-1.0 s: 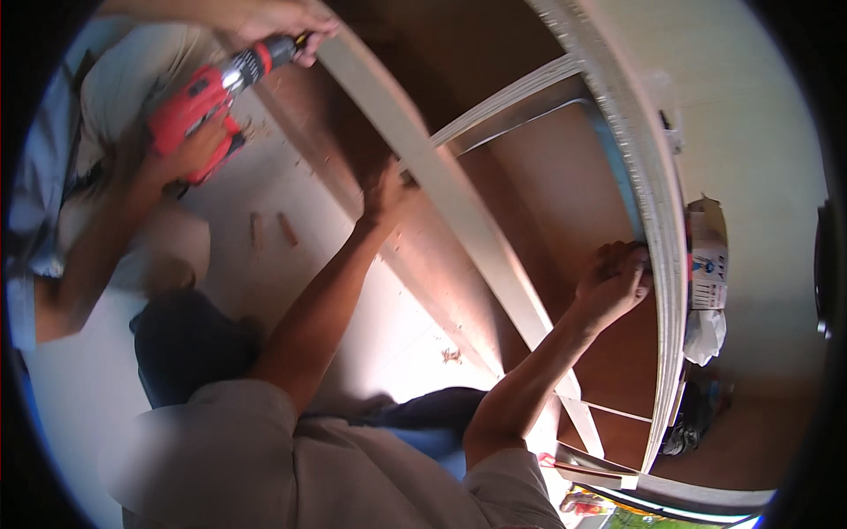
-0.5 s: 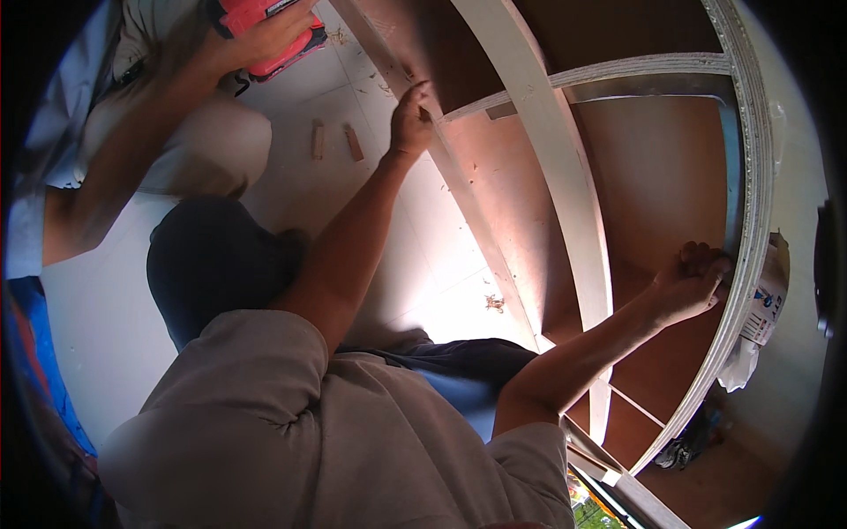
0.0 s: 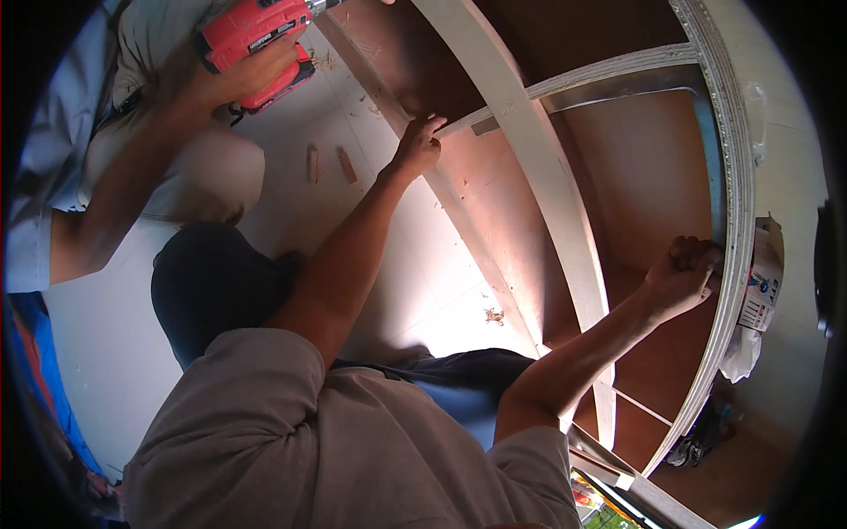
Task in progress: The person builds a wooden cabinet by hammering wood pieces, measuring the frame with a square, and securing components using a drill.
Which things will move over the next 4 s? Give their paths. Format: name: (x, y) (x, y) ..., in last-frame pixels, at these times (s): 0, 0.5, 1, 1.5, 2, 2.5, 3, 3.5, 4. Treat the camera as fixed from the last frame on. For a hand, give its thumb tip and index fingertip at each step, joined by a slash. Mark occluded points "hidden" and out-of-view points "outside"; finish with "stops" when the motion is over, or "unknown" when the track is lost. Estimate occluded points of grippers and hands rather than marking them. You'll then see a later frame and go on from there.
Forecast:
metal L-shaped carpenter's square: (701, 95) (698, 93) (677, 96) (677, 95) (670, 78) (644, 45) (677, 72) (684, 73) (686, 75)
left hand: (436, 137)/(445, 118) (479, 145)/(460, 115) (493, 133)/(478, 107) (588, 218)/(574, 171) (747, 153)/(730, 134) (747, 137)/(733, 133) (746, 148)/(723, 121) stops
right hand: (716, 245)/(699, 267) (718, 248)/(699, 266) (710, 246)/(693, 262) (709, 248)/(693, 261) (709, 245)/(693, 258) (701, 237)/(698, 242) (711, 240)/(696, 257) stops

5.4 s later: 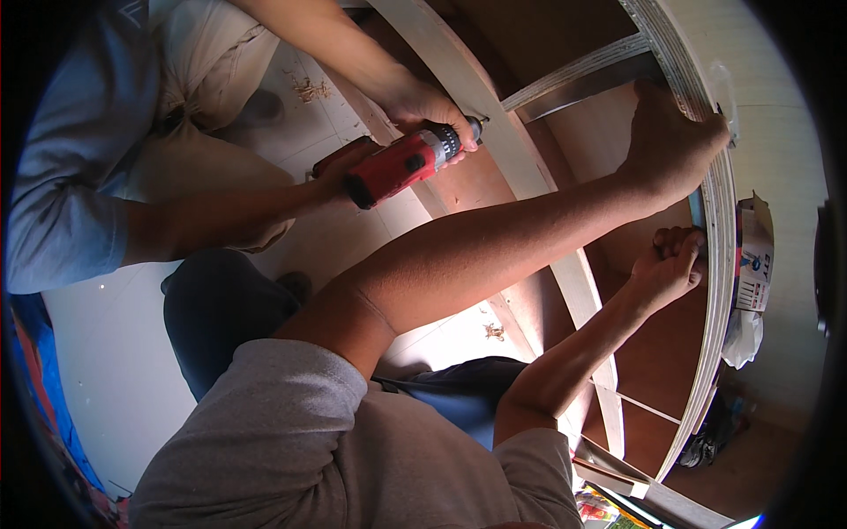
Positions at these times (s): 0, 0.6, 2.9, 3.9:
metal L-shaped carpenter's square: (652, 70) (653, 69) (656, 114) (579, 191)
left hand: (715, 124)/(685, 101) (714, 125)/(686, 103) (609, 42)/(587, 65) (417, 117)/(427, 134)
right hand: (698, 230)/(680, 249) (699, 230)/(680, 248) (692, 227)/(685, 227) (703, 413)/(711, 380)

